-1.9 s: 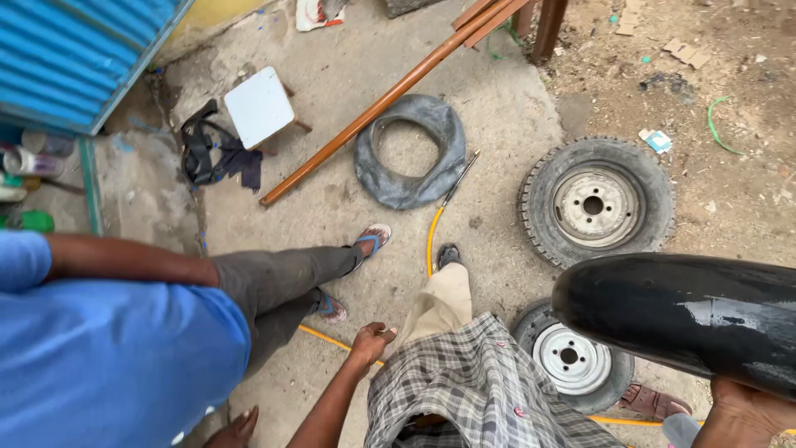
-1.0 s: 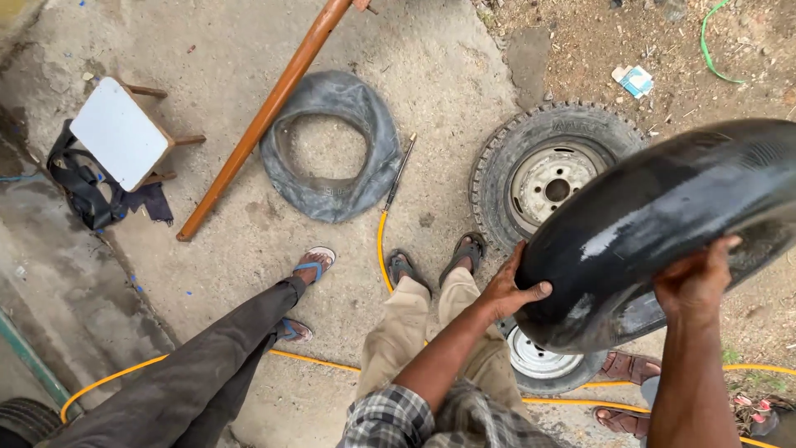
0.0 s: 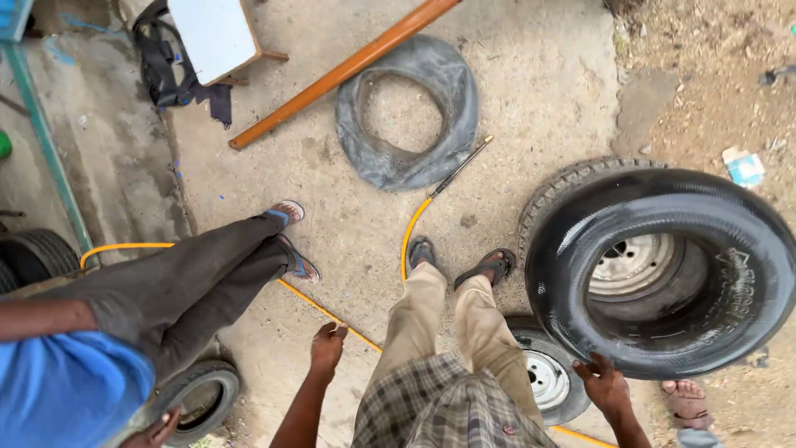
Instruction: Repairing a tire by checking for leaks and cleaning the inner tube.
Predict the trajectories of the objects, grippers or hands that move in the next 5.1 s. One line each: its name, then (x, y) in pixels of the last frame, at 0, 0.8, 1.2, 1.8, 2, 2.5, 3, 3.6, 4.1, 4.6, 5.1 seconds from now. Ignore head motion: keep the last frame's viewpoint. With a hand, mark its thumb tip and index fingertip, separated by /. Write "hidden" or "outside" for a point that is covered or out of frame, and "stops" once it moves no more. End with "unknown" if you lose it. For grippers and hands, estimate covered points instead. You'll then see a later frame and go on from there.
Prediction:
inflated black inner tube: (659, 274) (579, 313) stops
green plastic container with rag: (4, 144) (4, 144) (4, 144) (4, 144) (4, 144) (4, 144) (4, 144) (4, 144) outside outside (60, 194)
left hand: (349, 326)/(340, 323) (311, 345)/(306, 335) (296, 373)/(290, 375) (192, 350)/(173, 357) (224, 378)/(254, 373) (182, 352)/(213, 346) outside outside unknown
right hand: (575, 360)/(594, 349) (601, 346)/(612, 353) unknown

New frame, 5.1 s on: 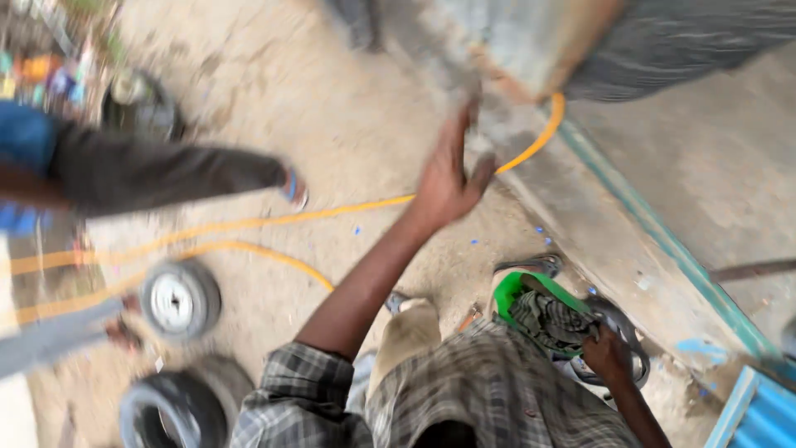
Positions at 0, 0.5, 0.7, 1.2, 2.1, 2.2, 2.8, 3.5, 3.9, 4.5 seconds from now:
inflated black inner tube: (172, 417) (172, 417) (172, 417) (172, 417) (172, 417) (172, 417) (172, 417) (200, 443) (210, 444) (237, 431)
green plastic container with rag: (542, 314) (420, 258) (347, 259) (276, 285) (227, 355) (219, 366) (235, 373) (292, 322) (303, 320) (275, 350)
left hand: (490, 165)/(457, 111) outside outside outside outside outside outside (233, 435)/(234, 436) (231, 442)/(232, 444) (237, 442)/(239, 442)
right hand: (589, 335)/(589, 323) (431, 262)/(433, 252) (346, 255)/(350, 247) (258, 282)/(260, 272) (208, 351)/(216, 349) (202, 366)/(210, 362) (227, 382)/(231, 379) (297, 325)/(297, 322) (317, 331)/(322, 328) (269, 388)/(269, 374)

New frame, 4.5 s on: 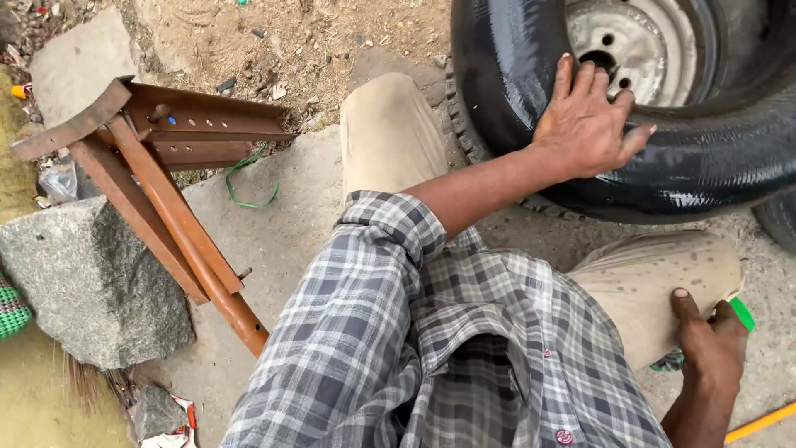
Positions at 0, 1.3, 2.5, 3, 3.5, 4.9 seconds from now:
inflated black inner tube: (647, 68) (708, 60) outside outside outside (723, 20)
yellow-handled valve tool: hidden hidden (690, 68) (667, 43) (665, 38) (640, 56)
left hand: (648, 128)/(622, 92) (682, 126)/(655, 84) (613, 76)/(610, 72) (608, 73)/(614, 65) (606, 73)/(611, 69) (613, 75)/(611, 67)
right hand: (687, 295)/(715, 300) (471, 374)/(468, 357) (685, 72)/(693, 44) (661, 41)/(677, 13) (652, 39)/(675, 18) (646, 33)/(658, 10)

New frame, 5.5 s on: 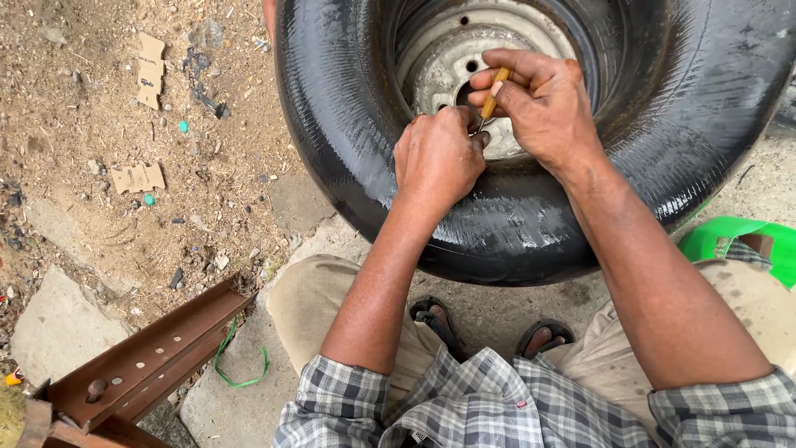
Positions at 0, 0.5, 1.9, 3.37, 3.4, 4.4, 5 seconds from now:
inflated black inner tube: (532, 72) (532, 74) (525, 79) (531, 76) (532, 76) (543, 42) (535, 37)
yellow-handled valve tool: (491, 97) (488, 98) (487, 97) (507, 66) (507, 67) outside (780, 278)
left hand: (481, 140)/(473, 126) (470, 128)/(458, 82) (468, 132)/(454, 84) (473, 109)/(475, 54) (472, 111)/(477, 54) (519, 173)/(487, 140) (499, 164)/(478, 149)
right hand: (493, 81)/(485, 55) (476, 90)/(480, 55) (478, 95)/(484, 47) (487, 95)/(519, 17) (488, 97)/(518, 18) outside (774, 298)/(789, 284)

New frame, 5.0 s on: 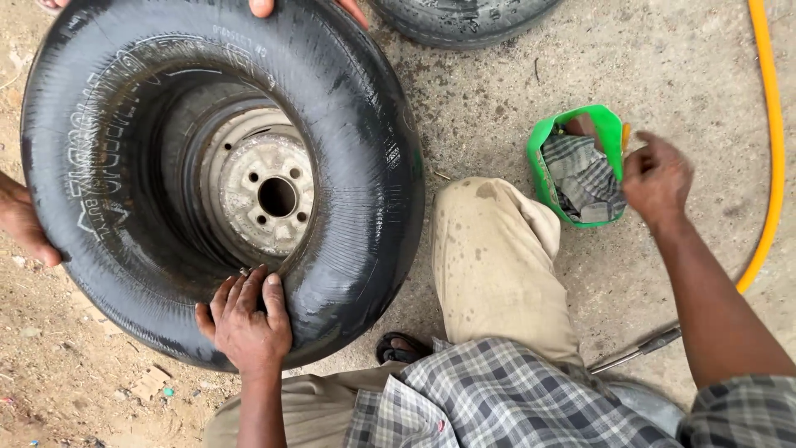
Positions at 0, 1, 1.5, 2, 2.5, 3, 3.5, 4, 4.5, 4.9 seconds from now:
inflated black inner tube: (221, 172) (220, 221) (206, 225) (203, 211) (205, 214) (203, 214) (208, 218) stops
left hand: (271, 275)/(259, 267) (271, 294)/(259, 283) (281, 300)/(256, 283) (281, 298)/(264, 283) (282, 298)/(269, 285) (282, 298)/(267, 285) (283, 296)/(266, 285) (282, 297)/(268, 288) (282, 295)/(268, 281) (276, 289)/(265, 275)
right hand: (631, 158)/(635, 137) (431, 252)/(436, 204) (299, 305)/(296, 265) (310, 289)/(313, 257) (309, 290)/(313, 259) (300, 299)/(301, 264) (302, 299)/(302, 264) (303, 297)/(302, 266) (280, 283)/(272, 235) unknown

